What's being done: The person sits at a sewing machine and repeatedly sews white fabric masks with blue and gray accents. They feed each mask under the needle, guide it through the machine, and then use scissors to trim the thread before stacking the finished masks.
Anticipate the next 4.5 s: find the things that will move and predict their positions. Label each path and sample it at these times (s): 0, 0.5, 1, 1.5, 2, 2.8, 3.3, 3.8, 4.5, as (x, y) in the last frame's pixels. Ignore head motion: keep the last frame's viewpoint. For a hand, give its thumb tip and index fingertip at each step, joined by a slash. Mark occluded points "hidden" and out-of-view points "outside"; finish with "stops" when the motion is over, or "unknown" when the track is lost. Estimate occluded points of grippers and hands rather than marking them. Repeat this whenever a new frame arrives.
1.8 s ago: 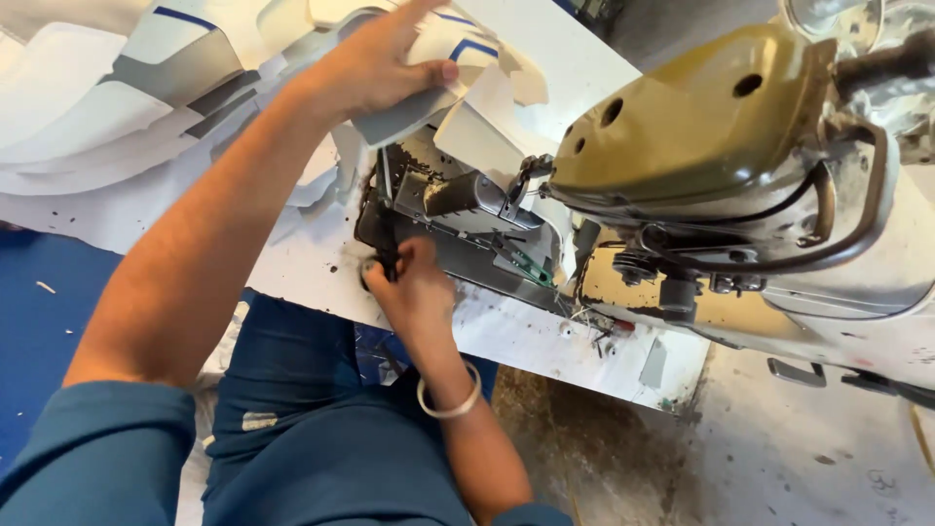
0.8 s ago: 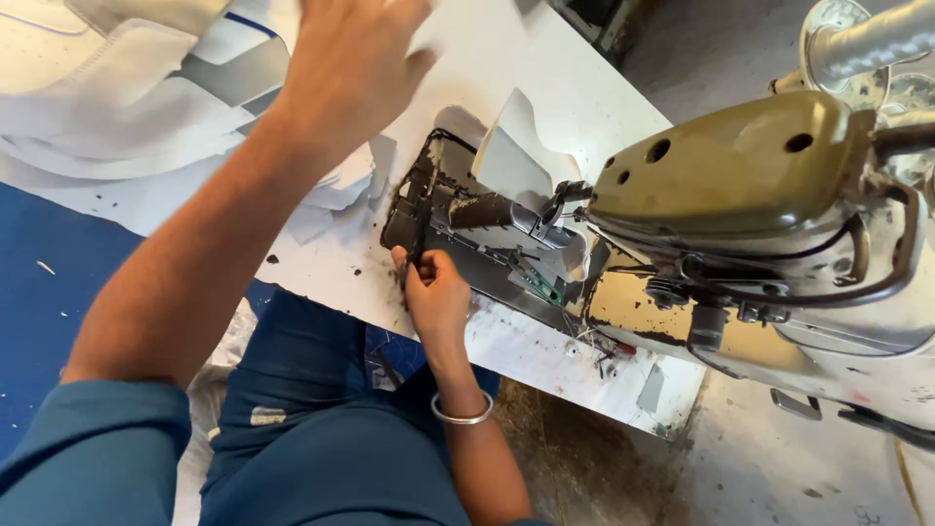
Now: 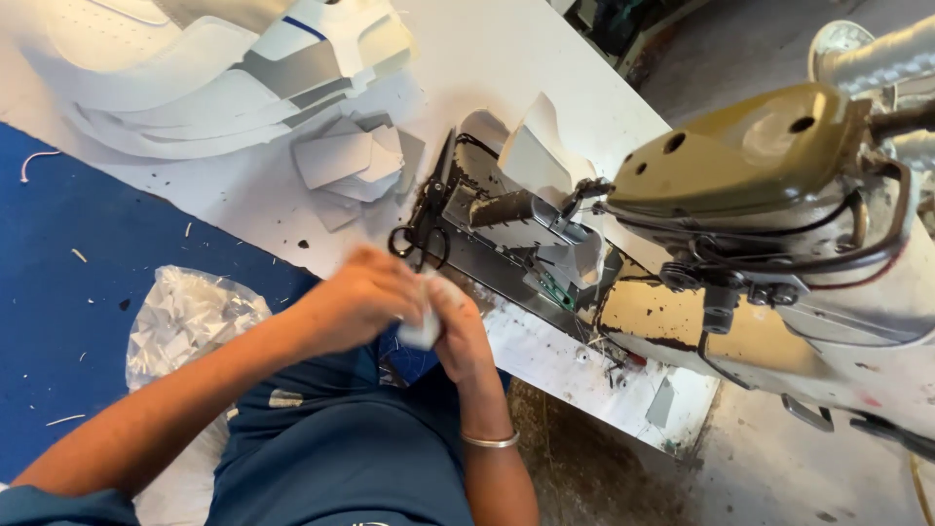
white mask with blue and gray accents: hidden hidden hidden (439, 317) (445, 332) (447, 327) (475, 350) (540, 288) (550, 232)
gray fabric patch: (422, 314) (453, 345) (481, 339) (560, 343) (458, 283) (450, 280) (473, 319) (550, 238) (564, 182)
right hand: (446, 285)/(422, 280) (451, 332)/(451, 326) (486, 342)/(484, 328) (560, 353)/(558, 354) (463, 307)/(465, 293) (451, 312)/(469, 296) (464, 353)/(488, 356) (534, 284)/(551, 273) (552, 238)/(580, 231)

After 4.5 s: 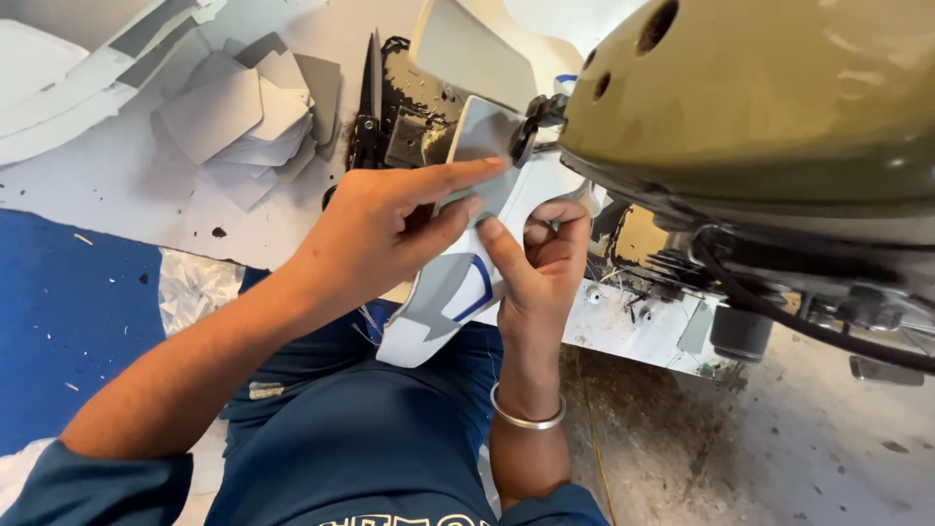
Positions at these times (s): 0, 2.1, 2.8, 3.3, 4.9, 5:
black scissors: (365, 139) (363, 157) (423, 111) (374, 175) (379, 162) (379, 162)
white mask with blue and gray accents: (489, 51) outside outside outside hidden hidden
white mask with blue and gray accents: (467, 241) (506, 75) stops
gray fabric patch: (479, 153) (487, 84) stops
gray fabric patch: hidden hidden hidden hidden (444, 324) (474, 309)
left hand: (473, 209)/(499, 162) outside outside outside outside outside
right hand: (491, 227)/(534, 206) (335, 209)/(375, 196) (360, 186)/(371, 192) (349, 222)/(379, 221) (447, 331)/(443, 324) (478, 326)/(473, 322)

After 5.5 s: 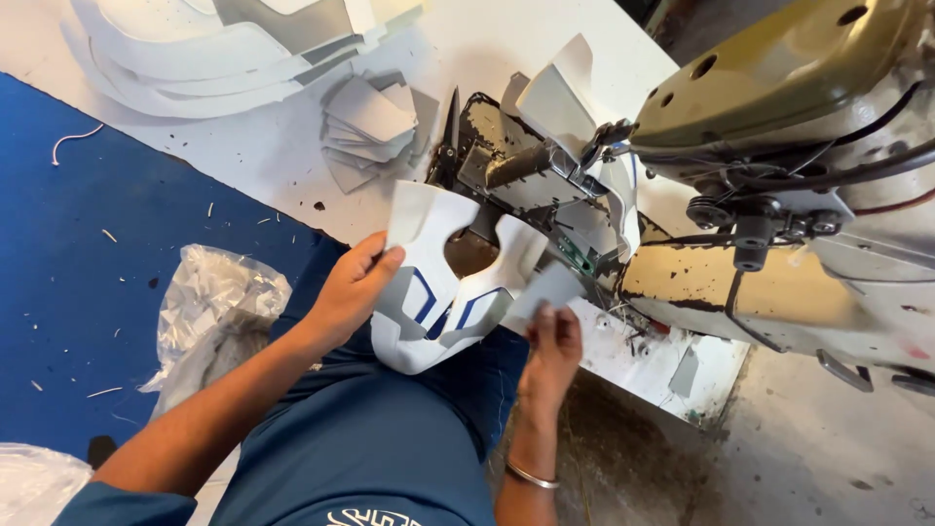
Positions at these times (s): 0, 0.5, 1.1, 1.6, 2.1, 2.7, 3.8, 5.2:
white mask with blue and gray accents: (567, 105) (567, 105) (567, 105) (567, 105) (567, 105) (567, 105) (567, 105) (513, 44)
white mask with blue and gray accents: (443, 289) (437, 297) (438, 293) (437, 314) (460, 347) (527, 240) (551, 200) (569, 115)
gray fabric patch: (555, 108) (555, 108) (555, 108) (555, 108) (555, 108) (555, 108) hidden (472, 77)
gray fabric patch: (544, 297) (450, 242) (441, 243) (434, 272) (452, 310) (534, 190) (559, 131) (552, 117)
left hand: (396, 253)/(410, 243) (406, 271)/(427, 253) (417, 267)/(432, 251) (429, 272)/(437, 259) (442, 323)/(452, 278) (543, 200)/(570, 168) (570, 134)/(599, 98) (538, 11)/(519, 25)
right hand: (555, 312)/(558, 309) (459, 266)/(462, 249) (450, 265)/(493, 241) (439, 305)/(453, 298) (450, 350)/(470, 343) (541, 228)/(558, 207) (573, 192)/(596, 172) (426, 195)/(452, 192)

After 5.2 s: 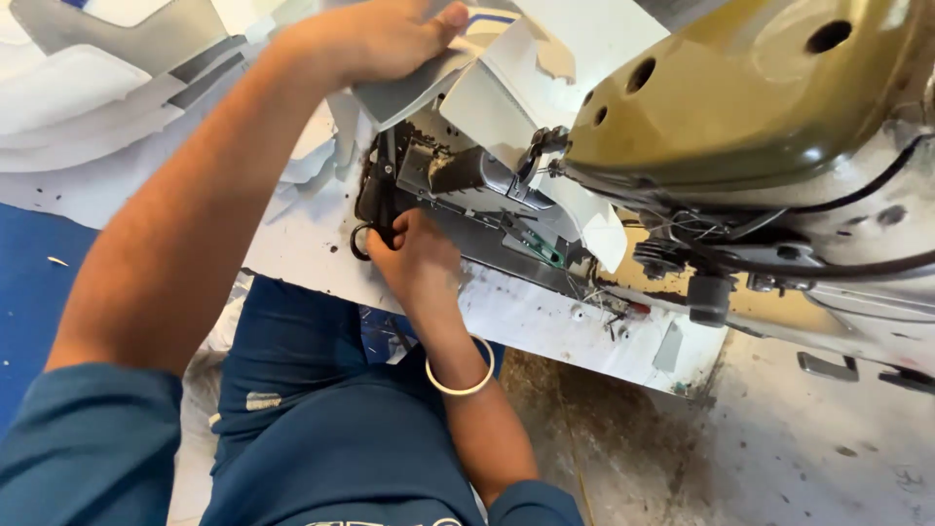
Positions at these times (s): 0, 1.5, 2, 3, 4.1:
black scissors: (383, 193) (402, 219) (407, 205) (422, 190) (422, 190)
gray fabric patch: hidden hidden hidden (257, 204) (438, 340)
right hand: (368, 230)/(397, 223) (363, 247)/(378, 266) (379, 280)/(404, 268) (402, 324)/(412, 314) (443, 350)/(443, 343)

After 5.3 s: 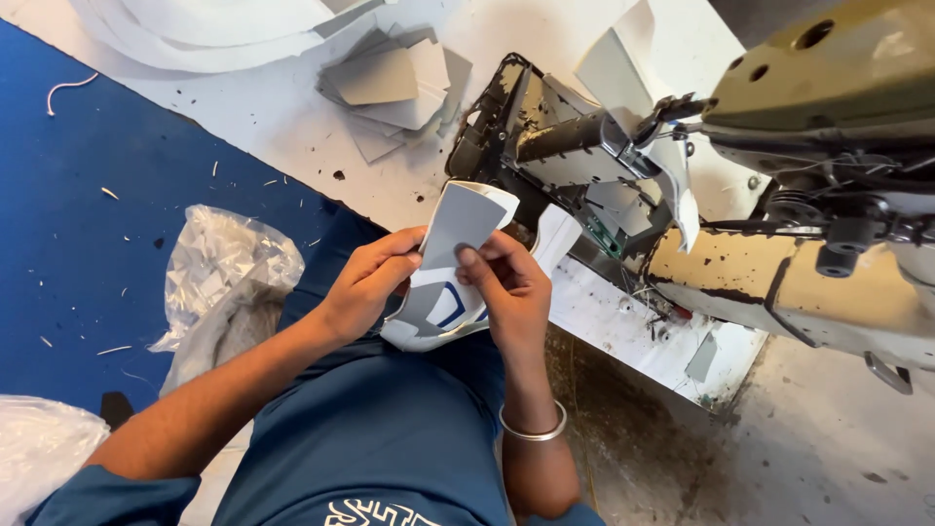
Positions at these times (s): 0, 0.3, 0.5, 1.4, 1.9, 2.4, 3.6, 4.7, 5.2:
black scissors: (494, 146) (494, 146) (494, 146) (494, 146) (494, 146) (494, 146) (494, 146) (509, 181) (550, 90)
white mask with blue and gray accents: (625, 85) (625, 85) (625, 85) (625, 85) (625, 85) (625, 85) (625, 85) outside outside
white mask with blue and gray accents: (446, 285) (443, 287) (447, 291) (526, 330) (556, 225) (558, 211) (606, 112) (602, 89) (602, 89)
gray fabric patch: (614, 80) (614, 80) (614, 80) (614, 80) (614, 80) (614, 80) hidden (558, 27) outside
gray fabric patch: (459, 226) (451, 218) (450, 234) (534, 290) (583, 158) (594, 129) (587, 79) (593, 92) (593, 92)
left hand: (414, 257)/(438, 237) (424, 254)/(441, 233) (427, 264)/(442, 243) (550, 303)/(576, 276) (608, 164)/(633, 138) (604, 157)/(625, 121) (639, 121)/(652, 70) outside outside
right hand: (468, 258)/(474, 234) (453, 250)/(477, 224) (457, 265)/(489, 233) (538, 329)/(562, 309) (594, 205)/(609, 184) (605, 183)/(637, 180) (664, 175)/(688, 152) (490, 217)/(502, 220) (501, 139)/(486, 146)

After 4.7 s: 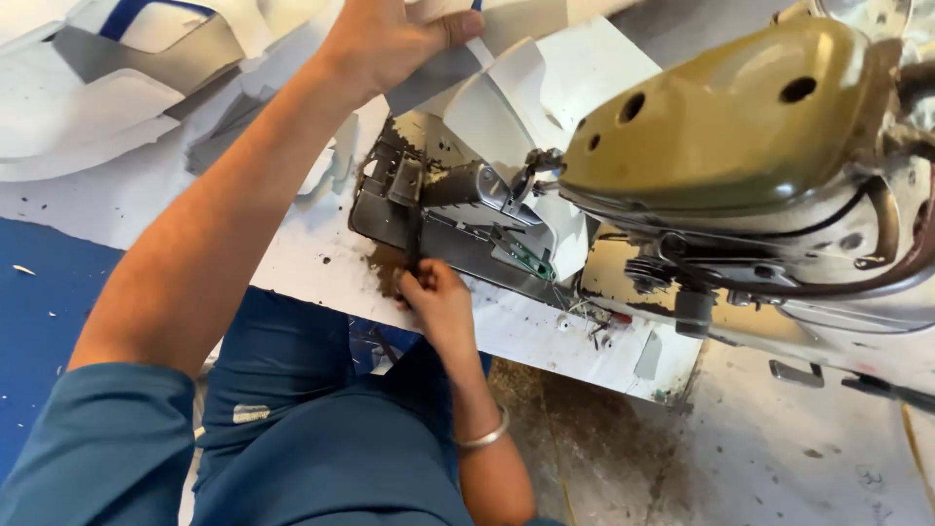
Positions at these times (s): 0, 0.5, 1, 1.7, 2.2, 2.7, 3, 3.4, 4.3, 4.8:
black scissors: (413, 234) (414, 171) (383, 214) (390, 237) stops
white mask with blue and gray accents: (446, 41) (321, 33) outside hidden hidden hidden hidden hidden hidden hidden
white mask with blue and gray accents: hidden hidden hidden hidden hidden hidden (346, 355) (377, 350) (382, 358) (384, 366)
gray fabric patch: (431, 80) (436, 11) outside hidden hidden hidden hidden hidden hidden hidden
gray fabric patch: hidden hidden hidden (326, 253) (408, 341) (453, 330) (450, 328) (446, 325) (378, 304) (378, 325)
left hand: (464, 38)/(434, 49) (407, 69)/(405, 66) (393, 24)/outside (291, 257)/(306, 231) unknown
right hand: (399, 274)/(414, 272) (371, 221)/(366, 220) (360, 246)/(383, 255) (357, 310)/(377, 284) (410, 344)/(410, 337) (456, 342)/(458, 329) (516, 360)/(523, 347) (458, 346)/(461, 334) (386, 332)/(412, 305) (392, 353)/(403, 332)

